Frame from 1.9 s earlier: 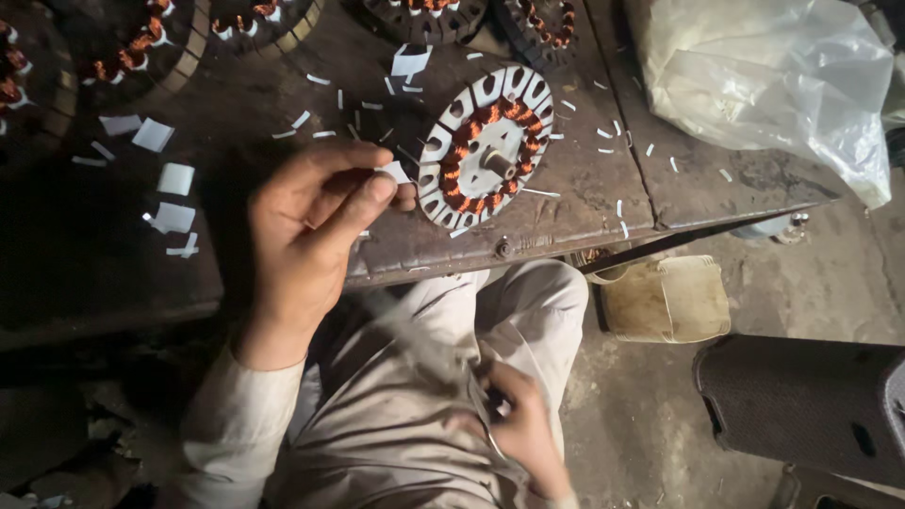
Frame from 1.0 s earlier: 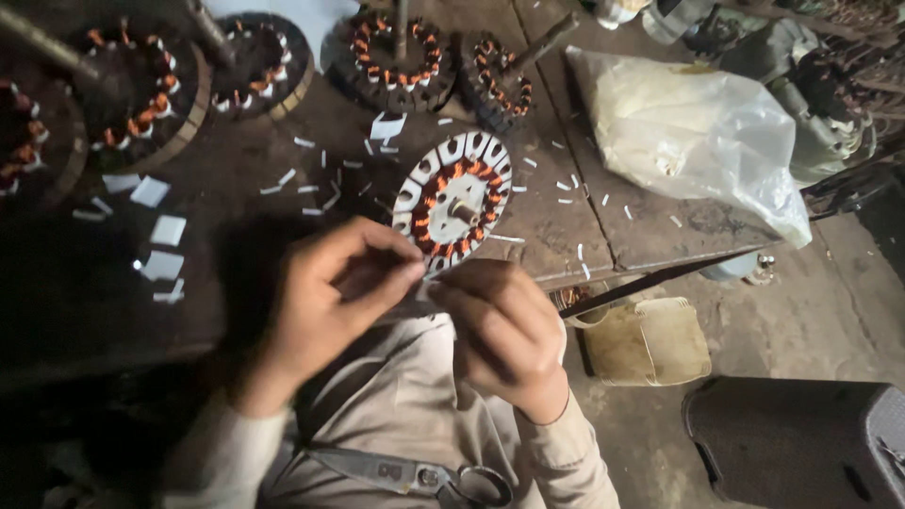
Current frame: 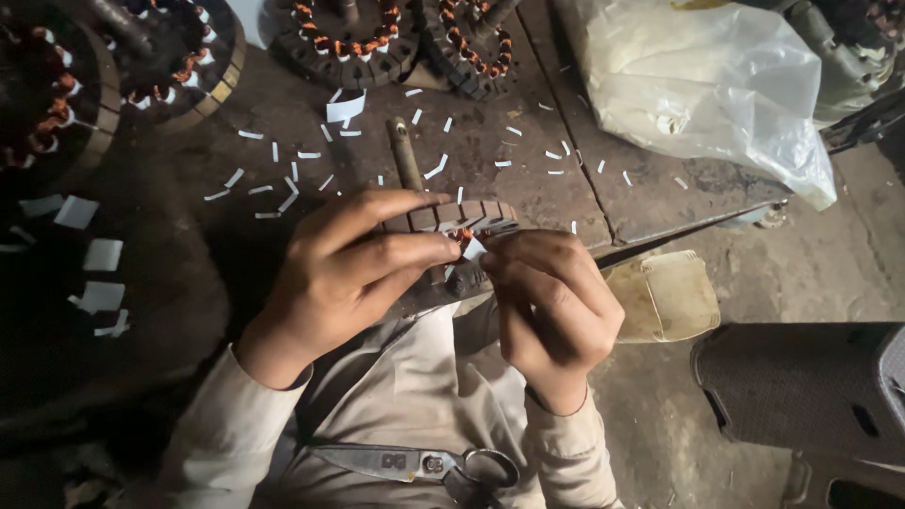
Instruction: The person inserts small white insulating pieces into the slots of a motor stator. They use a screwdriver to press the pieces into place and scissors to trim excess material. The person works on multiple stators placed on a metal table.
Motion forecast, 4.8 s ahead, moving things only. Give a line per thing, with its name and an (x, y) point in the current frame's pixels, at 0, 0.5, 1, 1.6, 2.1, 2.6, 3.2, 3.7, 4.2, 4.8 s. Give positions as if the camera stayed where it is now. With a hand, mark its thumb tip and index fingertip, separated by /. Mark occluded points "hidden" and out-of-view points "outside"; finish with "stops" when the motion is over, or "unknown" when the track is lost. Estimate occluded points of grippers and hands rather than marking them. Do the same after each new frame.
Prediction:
copper-wound stator with shaft: (445, 226) (444, 227) (422, 240) (434, 301) (435, 300) (423, 229) (423, 229) (408, 232) stops
large metal scissors: (427, 462) (427, 462) (427, 462) (427, 462) (427, 462) (427, 462) (427, 462) (442, 465) (449, 447) (383, 396)
small white insulating piece: (474, 249) (467, 236) (453, 234) hidden hidden hidden hidden hidden hidden hidden
small white insulating piece: (75, 212) (75, 212) (75, 212) (75, 212) (75, 212) (75, 212) (75, 212) (149, 225) (225, 307) (291, 371)
left hand: (436, 257)/(447, 240) (441, 265)/(446, 249) (445, 270)/(388, 191) (456, 339)/(418, 278) (465, 342)/(437, 275) (329, 268)/(294, 243) (160, 246)/(129, 239) (147, 224)/(130, 233) (240, 319)/(218, 285) (295, 379)/(289, 350)
right hand: (500, 268)/(508, 256) (499, 263)/(484, 238) (478, 258)/(480, 231) (444, 337)/(467, 264) (455, 347)/(476, 263) (419, 201)/(463, 129) (427, 244)/(503, 155) (499, 471)/(475, 449) (505, 482)/(495, 450) (407, 469)/(410, 417)

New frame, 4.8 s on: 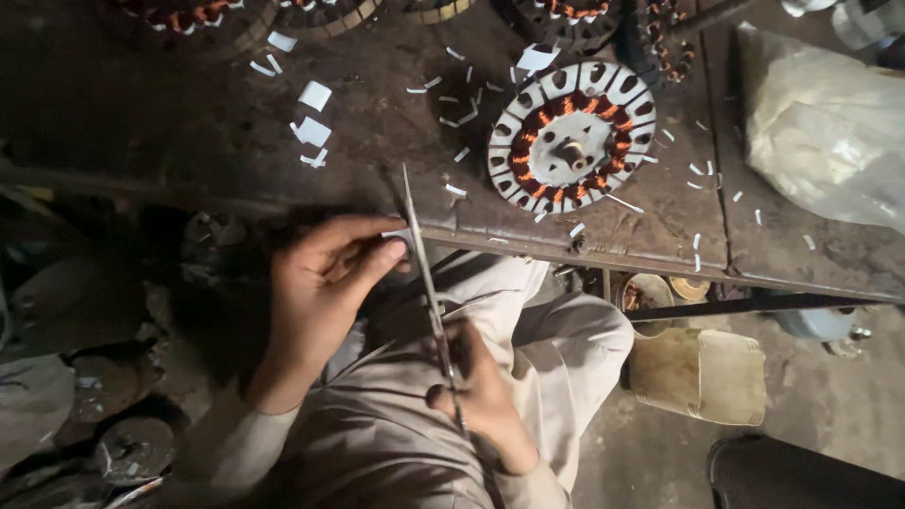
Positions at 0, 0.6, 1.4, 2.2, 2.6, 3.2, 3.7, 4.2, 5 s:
copper-wound stator with shaft: (571, 139) (571, 139) (571, 139) (614, 171) (612, 169) (610, 164) (590, 166) (586, 179) (597, 184)
large metal scissors: (436, 314) (428, 313) (432, 381) stops
small white insulating piece: (396, 235) (392, 230) (524, 317) (644, 246) (626, 187) (633, 180) (618, 185) (618, 192) (625, 219)
left hand: (389, 249)/(392, 223) (391, 245)/(389, 224) (512, 328)/(521, 318) (569, 193)/(587, 170) (568, 186)/(595, 169) (590, 203)/(599, 181) (594, 198)/(616, 153) (583, 214)/(611, 161) (605, 210)/(612, 165)
right hand: (429, 391)/(446, 348) (403, 345)/(441, 357) (531, 340)/(535, 328) (645, 266)/(677, 262) (632, 212)/(649, 205) (646, 209)/(657, 203) (631, 213)/(646, 206) (639, 229)/(629, 200) (638, 237)/(658, 237)

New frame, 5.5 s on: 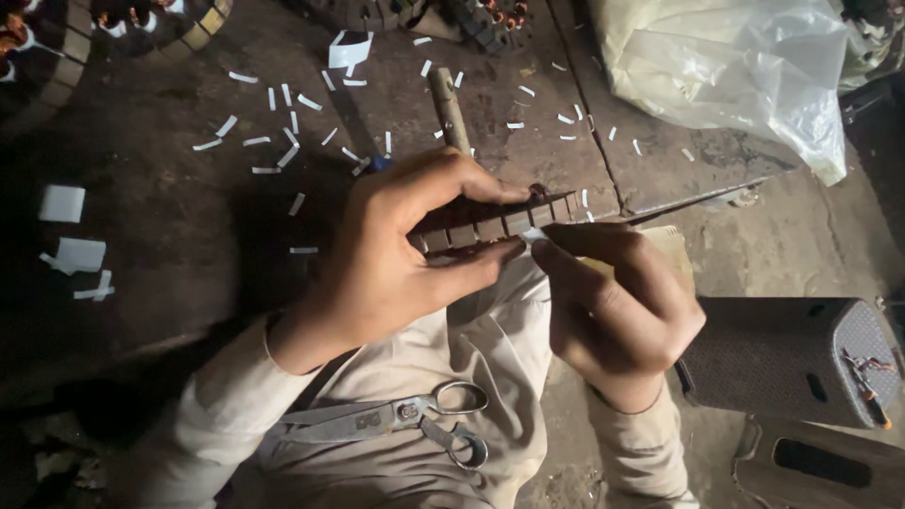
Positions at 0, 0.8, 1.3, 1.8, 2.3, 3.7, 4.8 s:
copper-wound stator with shaft: (495, 223) (491, 215) (505, 256) (501, 251) (495, 221) (497, 187) (490, 219)
blue-handled screwdriver: (379, 164) (379, 164) (379, 164) (379, 164) hidden hidden (618, 120)
small white insulating piece: (533, 236) (522, 221) hidden hidden hidden hidden hidden
left hand: (501, 253)/(505, 202) (523, 266)/(502, 186) (527, 302)/(515, 231) (528, 279)/(520, 230) (508, 248)/(510, 181) (485, 218)/(495, 200) (512, 250)/(489, 185)
right hand: (567, 253)/(546, 234) (543, 254)/(547, 237) (521, 303)/(555, 223) (507, 280)/(556, 211) (529, 221)/(543, 184) (502, 235)/(533, 214) (596, 145)/(602, 150)

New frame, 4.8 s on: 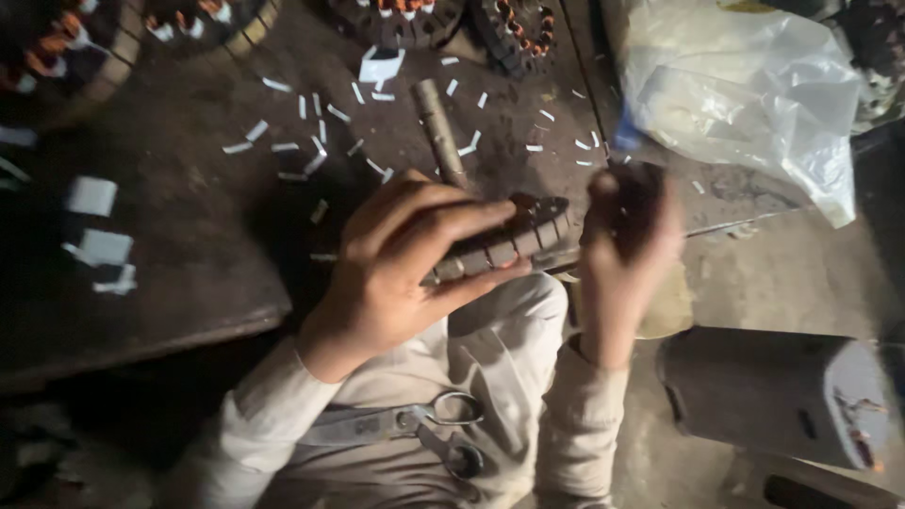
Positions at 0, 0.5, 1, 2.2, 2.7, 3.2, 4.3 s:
copper-wound stator with shaft: (495, 240) (512, 246) (511, 248) (490, 240) (449, 176) (452, 196) (464, 196)
large metal scissors: (399, 420) (399, 420) (399, 420) (399, 420) (399, 420) (412, 436) (344, 413)
blue-handled screwdriver: (626, 148) (741, 355) (687, 331) (690, 258) (588, 230) (524, 213) (524, 213)
left hand: (516, 272)/(496, 207) (505, 281)/(520, 215) (519, 275)/(517, 209) (534, 252)/(513, 195) (480, 186)/(453, 141) (477, 197)/(441, 140) (155, 351)/(138, 344)
right hand: (604, 172)/(610, 177) (714, 344)/(783, 329) (623, 296)/(689, 278) (644, 244)/(673, 221) (518, 200)/(532, 175) (461, 463)/(465, 430) outside/(362, 445)

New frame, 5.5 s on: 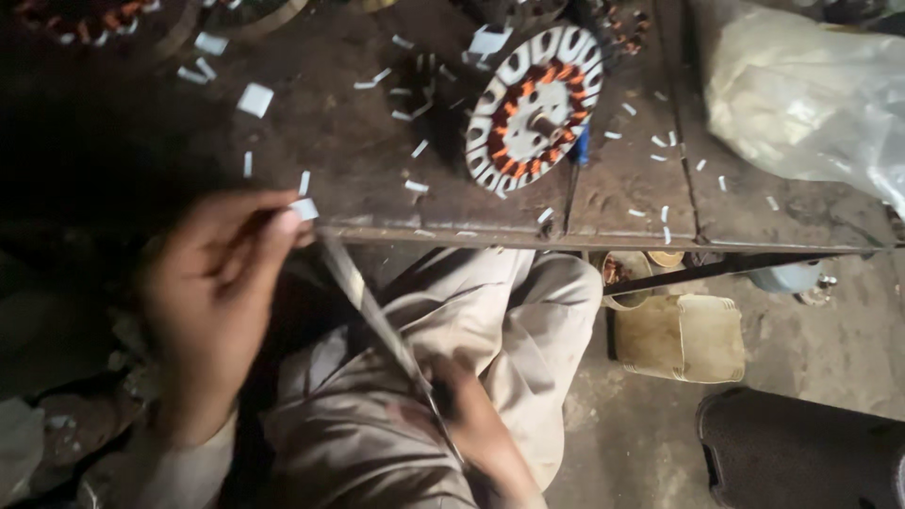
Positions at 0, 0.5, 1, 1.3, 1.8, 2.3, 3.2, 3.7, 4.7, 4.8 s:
copper-wound stator with shaft: (534, 110) (534, 110) (534, 110) (563, 104) (574, 159) (575, 161) (569, 165) (570, 177) (564, 173) (557, 185)
large metal scissors: (403, 361) (411, 389) stops
small white insulating piece: (303, 209) (504, 318) (611, 253) (635, 208) (611, 181) (588, 184) (607, 174) (605, 185) (597, 181) (584, 201)
left hand: (291, 223)/(286, 194) (500, 320)/(506, 307) (596, 161)/(601, 139) (597, 83)/(602, 45) (561, 171)/(583, 156) (570, 171)/(585, 159) (587, 181)/(609, 121) (585, 190)/(608, 134) (582, 200)/(603, 131) (579, 224)/(594, 146)
right hand: (397, 413)/(424, 375) (524, 359)/(539, 319) (647, 268)/(652, 259) (660, 226)/(681, 207) (636, 199)/(667, 187) (617, 204)/(640, 197) (642, 198)/(636, 172) (644, 219)/(632, 179) (629, 210)/(628, 191) (621, 209)/(647, 190)

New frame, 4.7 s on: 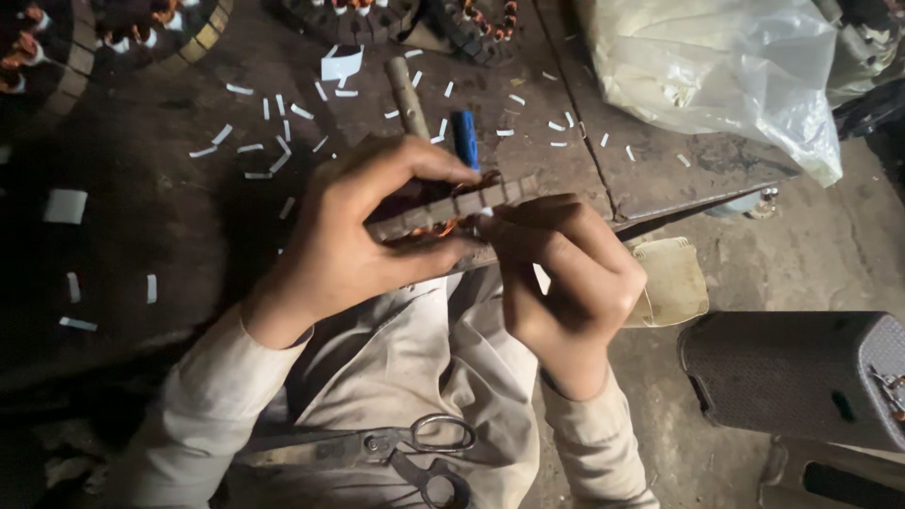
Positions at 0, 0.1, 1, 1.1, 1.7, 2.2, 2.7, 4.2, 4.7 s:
copper-wound stator with shaft: (452, 209) (451, 223) (453, 265) (451, 263) (457, 245) (443, 204) (458, 201) (466, 223) (467, 191)
small white insulating piece: (485, 212) (479, 236) hidden hidden hidden hidden hidden hidden hidden
left hand: (462, 248)/(456, 179) (465, 275)/(451, 196) (473, 314)/(455, 243) (473, 313)/(455, 242) (466, 281)/(449, 231) (434, 225)/(406, 171) (439, 229)/(423, 209) (449, 252)/(447, 239) (459, 217)/(440, 147)
right hand: (515, 244)/(503, 230) (501, 250)/(515, 231) (442, 323)/(477, 236) (440, 322)/(478, 234) (447, 313)/(502, 199) (460, 227)/(554, 146) (470, 246)/(491, 218) (474, 273)/(486, 249) (469, 222)/(507, 153)

